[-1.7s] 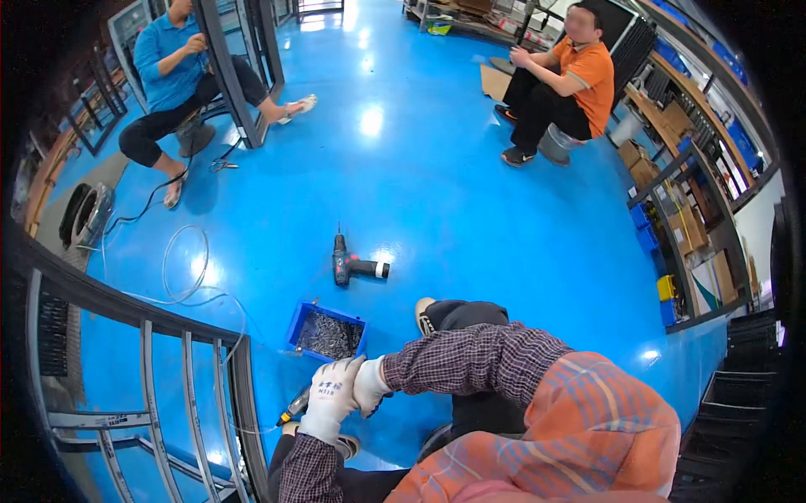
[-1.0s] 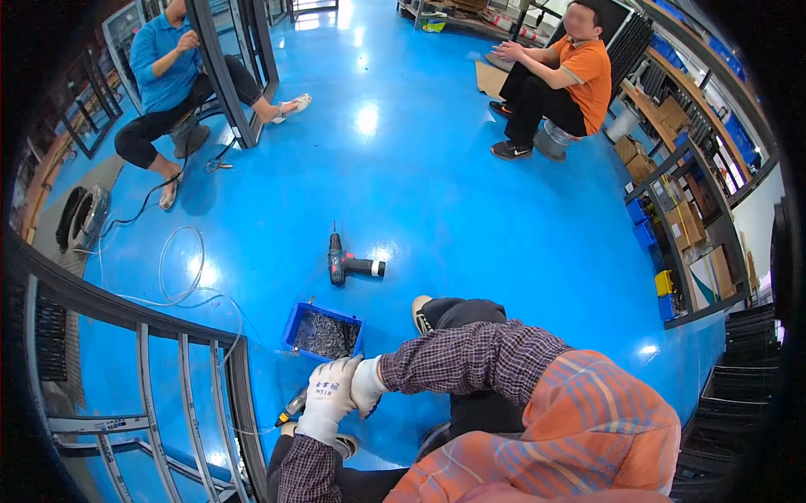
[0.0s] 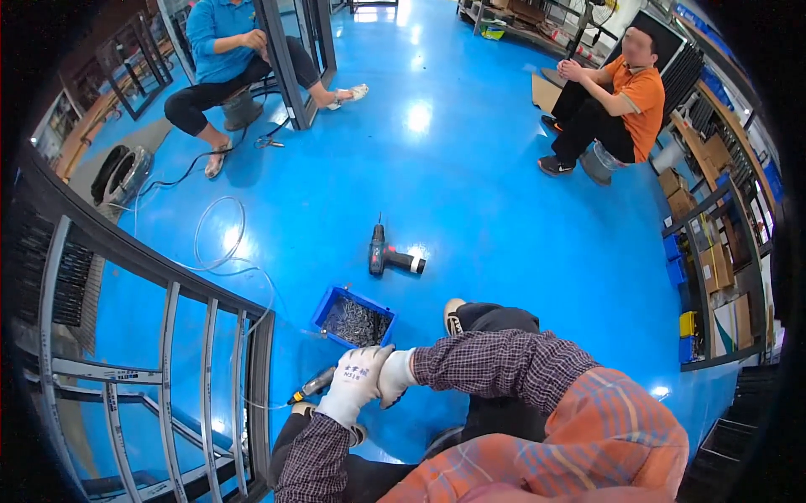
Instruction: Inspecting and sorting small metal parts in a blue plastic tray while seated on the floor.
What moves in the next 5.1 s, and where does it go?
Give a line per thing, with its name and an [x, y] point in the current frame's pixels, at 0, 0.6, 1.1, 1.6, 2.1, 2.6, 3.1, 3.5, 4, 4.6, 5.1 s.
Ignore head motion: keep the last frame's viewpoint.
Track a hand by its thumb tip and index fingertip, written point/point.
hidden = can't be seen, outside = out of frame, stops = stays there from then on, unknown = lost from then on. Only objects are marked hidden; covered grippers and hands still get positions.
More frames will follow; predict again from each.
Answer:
left hand: [382, 385]/[391, 349] [384, 383]/[390, 347] [381, 385]/[388, 346] [378, 388]/[387, 346] [353, 360]/[333, 333] [386, 388]/[367, 372] [392, 395]/[370, 381] stops
right hand: [380, 407]/[388, 395] [378, 402]/[390, 394] [377, 403]/[388, 395] [378, 403]/[388, 393] [368, 347]/[353, 313] [388, 377]/[388, 365] [392, 383]/[392, 372] stops

